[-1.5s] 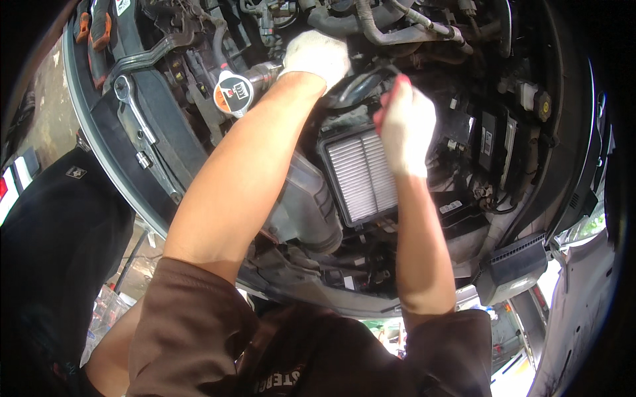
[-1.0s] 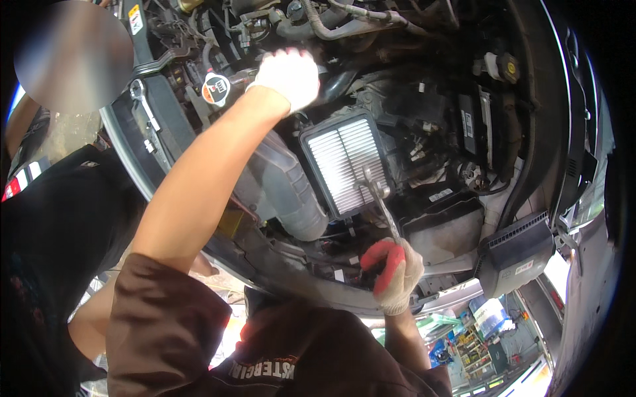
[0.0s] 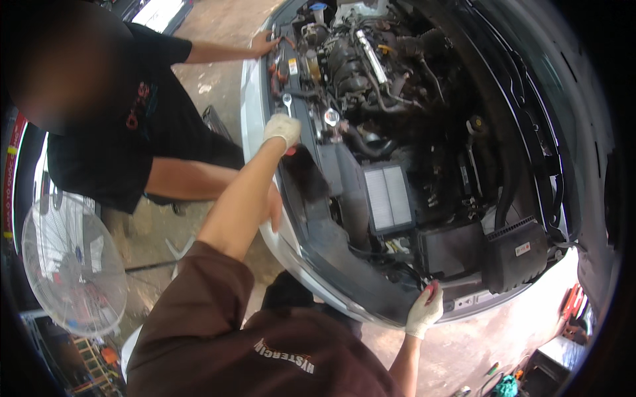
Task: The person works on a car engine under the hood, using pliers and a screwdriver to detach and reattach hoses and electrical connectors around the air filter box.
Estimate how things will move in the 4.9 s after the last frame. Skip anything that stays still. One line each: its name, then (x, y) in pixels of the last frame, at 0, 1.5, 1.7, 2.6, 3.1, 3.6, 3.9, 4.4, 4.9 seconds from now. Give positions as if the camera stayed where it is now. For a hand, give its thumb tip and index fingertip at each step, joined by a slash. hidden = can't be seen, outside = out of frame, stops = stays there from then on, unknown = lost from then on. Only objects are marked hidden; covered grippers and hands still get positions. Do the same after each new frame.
screwdriver with black and orange handle: (289, 150) (368, 131) hidden hidden hidden hidden hidden hidden hidden
left hand: (285, 119)/(283, 127) (374, 132)/(367, 144) (378, 134)/(369, 142) (374, 132)/(362, 139) (372, 129)/(361, 133) (368, 133)/(358, 132) (365, 135)/(357, 133) (356, 140)/(351, 137) (364, 137)/(355, 137)
right hand: (426, 285)/(432, 278) (356, 154)/(372, 137) (356, 157)/(369, 139) (360, 151)/(372, 136) (364, 145)/(371, 137) stops

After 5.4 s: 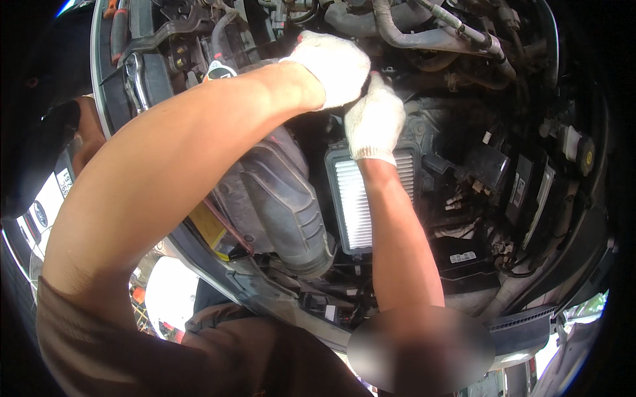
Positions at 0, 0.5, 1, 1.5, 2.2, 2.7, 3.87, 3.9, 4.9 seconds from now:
left hand: (356, 74)/(340, 73) (358, 75)/(339, 74) (358, 75)/(342, 74) (356, 77)/(344, 75) (346, 74)/(338, 67) (341, 71)/(334, 63) (339, 69)/(327, 62) (342, 70)/(329, 64) (340, 69)/(337, 67)
right hand: (366, 92)/(373, 76) (365, 90)/(372, 74) (364, 84)/(373, 75) (357, 87)/(368, 79) (364, 90)/(373, 74) (358, 90)/(375, 73) stops

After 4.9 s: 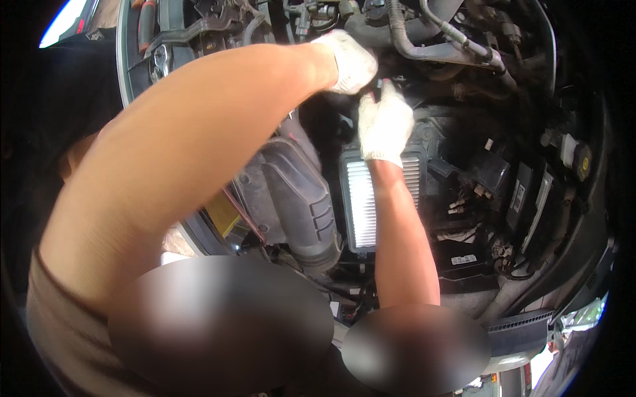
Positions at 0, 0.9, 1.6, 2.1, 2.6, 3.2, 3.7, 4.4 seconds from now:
left hand: (354, 77)/(350, 75) (361, 80)/(353, 76) (363, 90)/(353, 86) (363, 83)/(354, 79) (359, 82)/(355, 77) (358, 81)/(352, 77) (359, 81)/(354, 82) (375, 81)/(366, 78)

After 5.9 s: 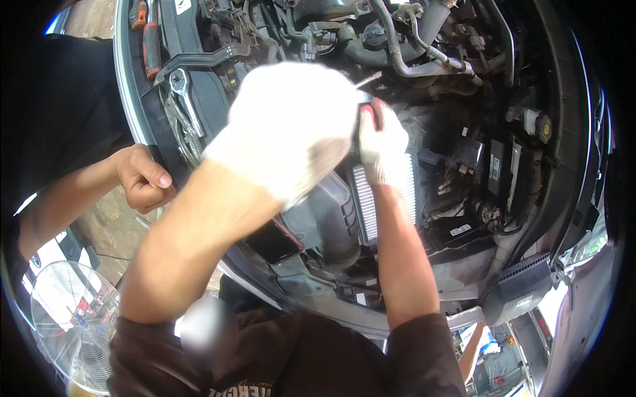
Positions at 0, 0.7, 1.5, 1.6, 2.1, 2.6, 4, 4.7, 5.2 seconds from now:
screwdriver with black and orange handle: (362, 83) (293, 305) (287, 322) (292, 326) (307, 362) (250, 269) (149, 22) (150, 100) (176, 125)
left hand: (349, 121)/(340, 106) (289, 330)/(287, 312) (285, 325)/(287, 318) (288, 330)/(290, 322) (307, 376)/(305, 357) (241, 276)/(242, 263) (166, 29)/(160, 32) (164, 104)/(136, 105) (376, 113)/(366, 99)
right hand: (370, 112)/(379, 104) (382, 318)/(392, 308) (343, 360)/(360, 351) (341, 361)/(357, 353) (339, 332)/(343, 323) (290, 307)/(292, 298) (394, 304)/(405, 301) (389, 309)/(399, 306) (386, 310)/(396, 305)

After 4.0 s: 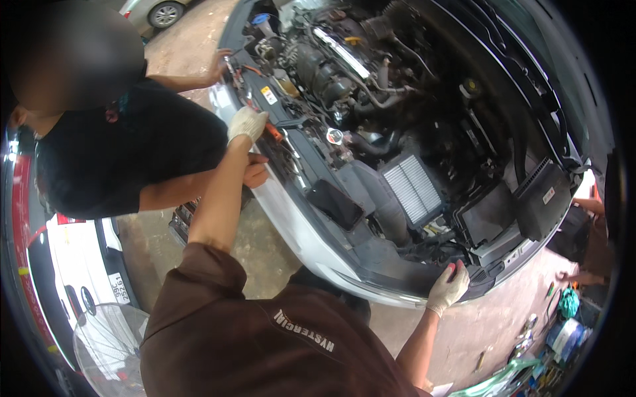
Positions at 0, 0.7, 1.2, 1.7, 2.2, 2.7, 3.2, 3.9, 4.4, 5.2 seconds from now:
screwdriver with black and orange handle: (254, 111) (266, 147) (283, 158) stops
curved black coolant hose with metal end housing: (378, 149) (378, 149) (378, 149) (389, 154) (389, 152) hidden hidden (375, 163) stops
left hand: (264, 116)/(257, 120) (274, 149)/(254, 153) (381, 140)/(374, 136) (373, 140)/(372, 143) (378, 142)/(371, 143) (375, 141)/(373, 144) (375, 140)/(373, 145) (371, 134)/(368, 138) (370, 136)/(368, 138) (366, 141)/(358, 140)
right hand: (452, 266)/(460, 261) (450, 272)/(457, 266) (448, 275)/(455, 268) (450, 275)/(454, 272) (395, 161)/(396, 158) (383, 133)/(385, 135) (379, 135)/(382, 138) (370, 131)/(372, 133) (374, 131)/(376, 134) (457, 176)/(461, 175)

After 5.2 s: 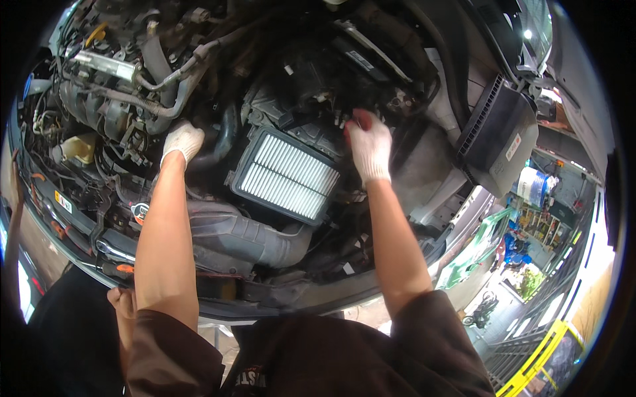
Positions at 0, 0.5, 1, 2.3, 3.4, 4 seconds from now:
curved black coolant hose with metal end housing: (221, 147) (215, 149) (228, 135) (229, 133) (228, 132) (210, 138)
right hand: (346, 122)/(352, 112) (348, 99)/(358, 86) (277, 161)/(279, 143) (218, 166)/(222, 167) (207, 169)/(211, 173) (215, 144)/(217, 118)

